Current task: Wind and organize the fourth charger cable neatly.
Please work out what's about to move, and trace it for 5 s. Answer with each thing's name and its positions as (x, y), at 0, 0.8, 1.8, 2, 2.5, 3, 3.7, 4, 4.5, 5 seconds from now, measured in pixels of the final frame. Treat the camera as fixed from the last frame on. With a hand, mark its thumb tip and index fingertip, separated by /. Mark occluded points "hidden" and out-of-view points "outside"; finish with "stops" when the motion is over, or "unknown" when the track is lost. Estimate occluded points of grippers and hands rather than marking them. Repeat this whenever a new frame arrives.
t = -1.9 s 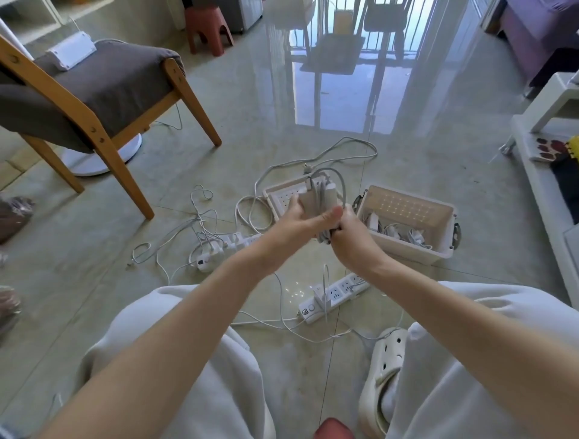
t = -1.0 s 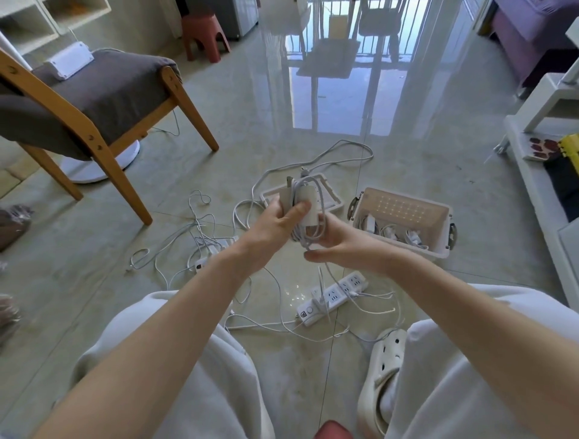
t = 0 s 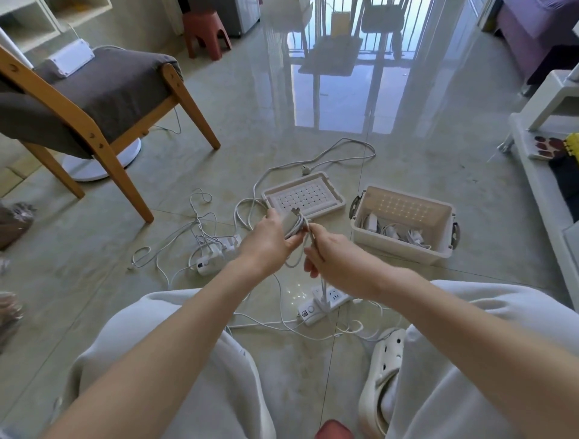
white charger with coiled grey-white cable: (293, 226) (283, 198) (274, 207) (284, 208) (300, 219) (281, 245) (295, 253) (305, 247) (310, 229) (299, 213)
left hand: (303, 229)/(276, 220) (284, 186)/(300, 190) (289, 213)/(262, 207) (299, 194)/(294, 212) (303, 221)/(312, 215) (288, 260)/(285, 235) (301, 243)/(307, 239) (304, 232)/(311, 250) (312, 208)/(297, 214) (312, 205)/(295, 206)
right hand: (305, 246)/(299, 239) (297, 252)/(308, 275) (289, 247)/(285, 245) (284, 269)/(281, 277) (307, 249)/(312, 260) (317, 219)/(315, 229) (305, 232)/(293, 219) (309, 217)/(304, 223) (325, 209)/(329, 239) (316, 216)/(303, 244)

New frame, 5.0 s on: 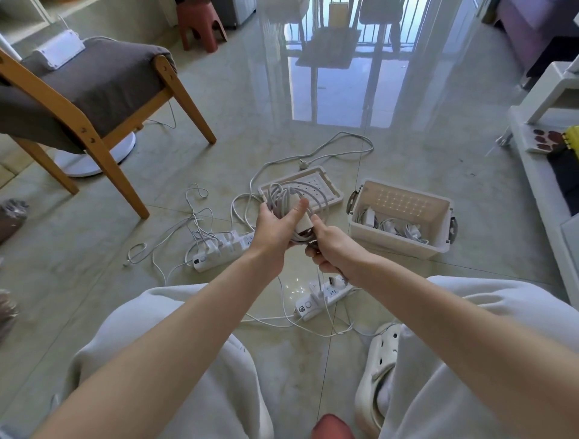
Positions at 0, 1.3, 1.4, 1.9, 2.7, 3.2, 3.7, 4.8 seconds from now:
white charger with coiled grey-white cable: (294, 208) (293, 205) (292, 205) (304, 228) (303, 236) (305, 228) (306, 216) (304, 231)
left hand: (308, 200)/(290, 201) (282, 180)/(295, 186) (281, 179)/(297, 187) (304, 199)/(314, 213) (306, 210)/(306, 218) (305, 202)/(301, 211) (310, 191)/(304, 192) (301, 201)/(298, 212)
right hand: (312, 212)/(299, 240) (326, 216)/(317, 221) (321, 220)/(313, 225) (311, 235)/(306, 230) (306, 225)/(310, 223) (347, 193)/(332, 196) (329, 221)/(319, 223) (326, 226)/(320, 231)

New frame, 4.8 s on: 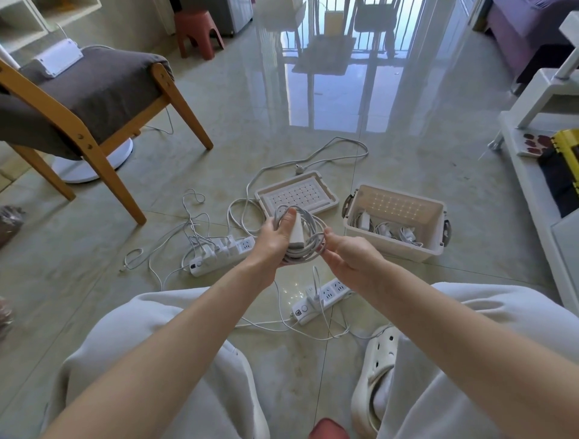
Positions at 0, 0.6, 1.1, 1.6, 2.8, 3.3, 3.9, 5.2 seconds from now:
white charger with coiled grey-white cable: (298, 234) (295, 235) (292, 229) (290, 233) (291, 223) (301, 231) (324, 223) (368, 212)
left hand: (294, 205)/(292, 216) (293, 208)/(290, 218) (289, 205)/(296, 221) (282, 211)/(283, 225) (283, 200)/(280, 212) (303, 209)/(292, 215) (339, 205)/(342, 227) (364, 194)/(365, 199)
right hand: (320, 230)/(313, 234) (315, 231)/(307, 233) (310, 225)/(300, 221) (306, 235)/(300, 233) (319, 222)/(311, 233) (311, 226)/(313, 218) (343, 198)/(340, 199) (363, 197)/(368, 208)

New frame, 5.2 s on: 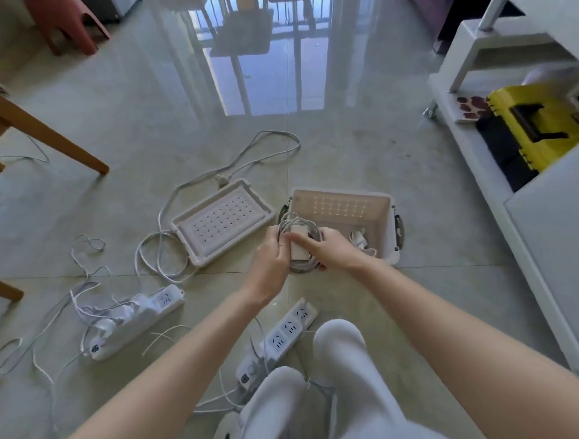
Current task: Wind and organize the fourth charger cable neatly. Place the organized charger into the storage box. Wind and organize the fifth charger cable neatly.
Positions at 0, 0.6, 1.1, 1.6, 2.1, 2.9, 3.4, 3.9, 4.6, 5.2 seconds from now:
white charger with coiled grey-white cable: (299, 244) (337, 218) (329, 216) (331, 209) stops
large white charger with long white cable: (260, 359) (260, 359) (260, 359) (260, 359) (260, 359) (260, 359) (260, 359) (266, 303) (275, 304) (274, 302)
white four-socket power strip: (277, 344) (277, 344) (277, 344) (277, 344) (277, 344) (271, 316) (274, 301) (280, 292) (290, 298) (289, 294)
left hand: (287, 227)/(291, 231) (298, 252)/(306, 245) (291, 255)/(304, 245) (297, 246)/(307, 239) (293, 244)/(305, 233) (256, 274)/(267, 289) (260, 321)/(251, 304) (259, 323)/(252, 310) (258, 322)/(254, 300) (265, 320)/(256, 310)
right hand: (286, 232)/(295, 246) (330, 220)/(345, 209) (342, 222)/(339, 200) (340, 217)/(340, 205) (314, 233)/(307, 224) (295, 308)/(280, 287) (275, 265)/(258, 257) (263, 305)/(262, 297) (267, 306)/(263, 308) (270, 305)/(266, 306)

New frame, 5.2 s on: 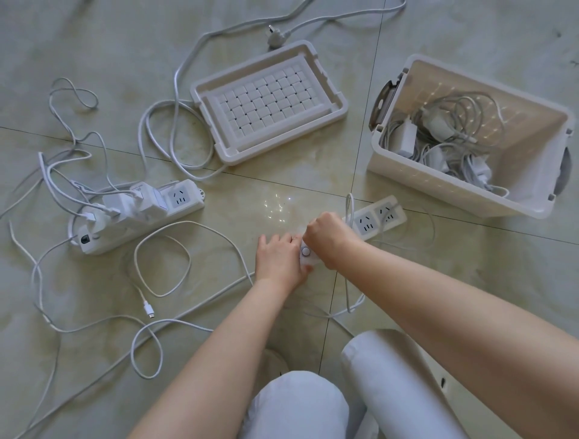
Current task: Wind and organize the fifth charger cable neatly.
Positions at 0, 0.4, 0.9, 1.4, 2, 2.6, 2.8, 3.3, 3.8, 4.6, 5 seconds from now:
large white charger with long white cable: (326, 237) (326, 210) (375, 197) (391, 140) hidden hidden hidden hidden hidden hidden hidden
white four-socket power strip: (348, 232) (345, 227) (310, 251) stops
left hand: (309, 257)/(297, 241) (311, 257)/(296, 238) (325, 191)/(348, 223) (310, 113)/(344, 125) unknown
right hand: (322, 241)/(316, 241) (318, 218)/(312, 209) (344, 198)/(385, 169) (360, 238)/(358, 190) outside unknown

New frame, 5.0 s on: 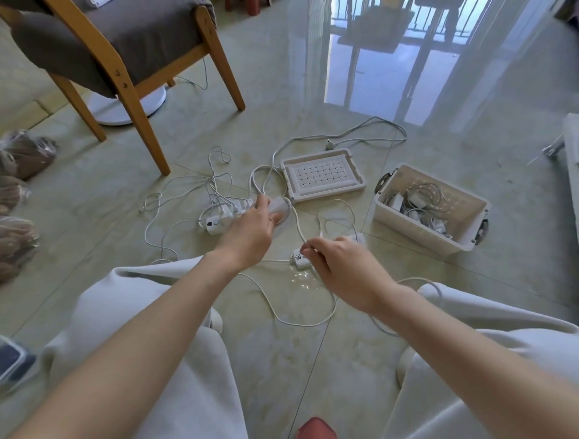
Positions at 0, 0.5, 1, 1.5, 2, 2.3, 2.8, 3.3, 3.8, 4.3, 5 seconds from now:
large white charger with long white cable: (277, 212) (287, 186) (286, 185) (318, 219) (310, 203) (312, 191) (294, 177) (322, 211) (305, 243) (297, 223) (303, 207)
left hand: (274, 210)/(268, 207) (268, 180)/(290, 186) (277, 182)/(285, 192) (313, 208)/(320, 231) (298, 190)/(300, 207) (298, 184)/(307, 197) (280, 168)/(291, 184) (315, 197)/(321, 220) (317, 229)/(309, 244) (302, 217)/(288, 215) (305, 202)/(294, 204)
right hand: (305, 245)/(303, 249) (290, 295)/(289, 300) (300, 263)/(301, 267) (333, 250)/(324, 243) (303, 296)/(276, 267) (302, 290)/(294, 253) (284, 273)/(279, 270) (326, 249)/(329, 257) (316, 253)/(310, 257) (336, 229)/(332, 239) (308, 246)/(332, 244)

